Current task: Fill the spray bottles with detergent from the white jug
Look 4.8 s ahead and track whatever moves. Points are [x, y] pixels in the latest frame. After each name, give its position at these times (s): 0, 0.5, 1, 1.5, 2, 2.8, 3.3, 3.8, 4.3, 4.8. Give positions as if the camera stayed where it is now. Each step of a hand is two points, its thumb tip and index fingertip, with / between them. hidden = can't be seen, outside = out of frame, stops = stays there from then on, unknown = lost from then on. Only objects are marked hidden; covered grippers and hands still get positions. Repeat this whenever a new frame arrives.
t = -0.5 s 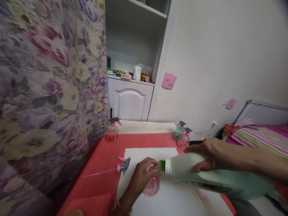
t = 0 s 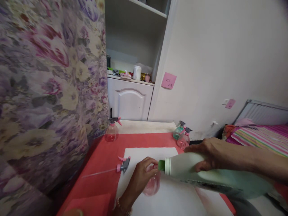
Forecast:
white detergent jug: [216, 177] [216, 177] [216, 176] [216, 177] [214, 192] [159, 144] stops
left hand: [156, 171]/[160, 168] [157, 171]/[160, 168] [157, 171]/[160, 168] [157, 171]/[160, 168] [157, 168]/[160, 165] [148, 179]/[148, 165] [127, 169]/[129, 162] [119, 169]/[124, 162] [133, 185]/[138, 174] [137, 206]/[135, 176]
right hand: [197, 171]/[190, 160] [196, 171]/[189, 159] [197, 170]/[191, 161] [197, 171]/[187, 157] [202, 181]/[192, 163] [167, 143]/[172, 134] [175, 167]/[178, 156] [151, 199]/[157, 166] [150, 202]/[159, 170] [151, 200]/[159, 169]

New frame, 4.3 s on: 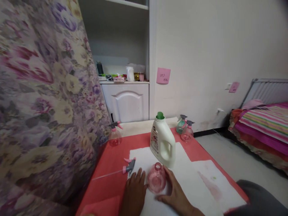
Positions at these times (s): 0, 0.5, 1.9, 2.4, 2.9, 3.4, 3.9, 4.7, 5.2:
clear pink spray bottle body: [157, 179] [157, 179] [157, 178] [166, 181] [177, 192] [176, 191] [175, 190] [176, 193] [176, 194]
grey and pink spray head with tube: [130, 166] [130, 166] [134, 163] [134, 156] [125, 157] [139, 160] [174, 156] [180, 172] [183, 170]
left hand: [141, 184]/[145, 173] [147, 204]/[142, 176] [126, 170]/[132, 164] [131, 164]/[132, 157] [130, 166]/[125, 160] [156, 169]/[143, 158] [187, 164]/[175, 156] [188, 181]/[180, 173] [191, 182]/[185, 170]
right hand: [158, 199]/[163, 167] [159, 197]/[163, 166] [155, 196]/[160, 165] [167, 197]/[168, 167] [180, 209]/[179, 176] [178, 211]/[179, 173] [174, 212]/[177, 172] [177, 211]/[178, 175] [178, 210]/[179, 176]

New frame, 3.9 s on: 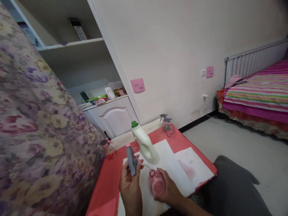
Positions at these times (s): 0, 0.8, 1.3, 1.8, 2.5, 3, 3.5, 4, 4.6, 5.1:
clear pink spray bottle body: [157, 184] [158, 185] [159, 187] [160, 187] [160, 186] [160, 190] [159, 195] stops
grey and pink spray head with tube: [131, 161] [149, 169] [149, 168] [152, 167] [151, 168] [151, 170] [152, 168] stops
left hand: [138, 164]/[134, 160] [153, 175]/[150, 170] [153, 175]/[152, 167] [156, 174]/[154, 169] [154, 175]/[154, 169] [155, 177]/[154, 171] [155, 184]/[151, 167] [156, 185]/[152, 169] [152, 183]/[151, 171] [154, 178]/[153, 167]

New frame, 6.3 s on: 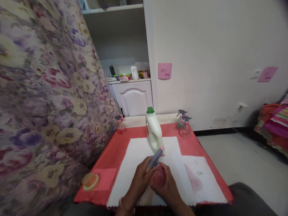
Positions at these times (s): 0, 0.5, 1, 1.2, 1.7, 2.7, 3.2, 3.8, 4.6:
clear pink spray bottle body: [158, 176] [158, 176] [157, 177] [157, 178] [160, 180] [168, 197] [163, 189] [158, 180] [158, 182]
grey and pink spray head with tube: [155, 159] [156, 158] [155, 158] [155, 158] [155, 154] [157, 156] [153, 155] [148, 160] [152, 160]
left hand: [158, 166]/[160, 158] [157, 166]/[158, 157] [158, 166]/[157, 158] [157, 166]/[157, 158] [158, 164]/[159, 159] [160, 168]/[164, 165] [156, 166]/[159, 162] [154, 169]/[152, 162] [157, 169]/[155, 165]
right hand: [154, 182]/[159, 163] [154, 182]/[160, 162] [151, 185]/[162, 162] [153, 186]/[161, 162] [155, 188]/[163, 163] [173, 185]/[162, 175] unknown

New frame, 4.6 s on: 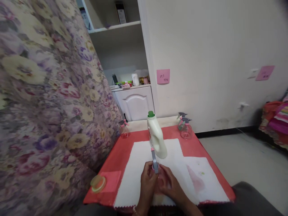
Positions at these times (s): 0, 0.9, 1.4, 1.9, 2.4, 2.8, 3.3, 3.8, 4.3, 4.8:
clear pink spray bottle body: [160, 182] [159, 187] [159, 188] [158, 189] [157, 189] [158, 187] [158, 186] [157, 184] stops
left hand: [159, 169]/[157, 166] [157, 176]/[155, 163] [156, 178]/[154, 163] [153, 176]/[153, 163] [158, 169]/[157, 164] [157, 171]/[156, 164] [153, 175]/[149, 159] [152, 173]/[155, 159] [149, 173]/[154, 159] [150, 174]/[155, 160]
right hand: [160, 187]/[160, 166] [156, 172]/[153, 167] [158, 173]/[154, 170] [158, 173]/[155, 170] [158, 173]/[155, 168] [160, 173]/[155, 164] [159, 172]/[152, 166] [158, 169]/[153, 166] [159, 172]/[153, 167] [157, 171]/[154, 166]

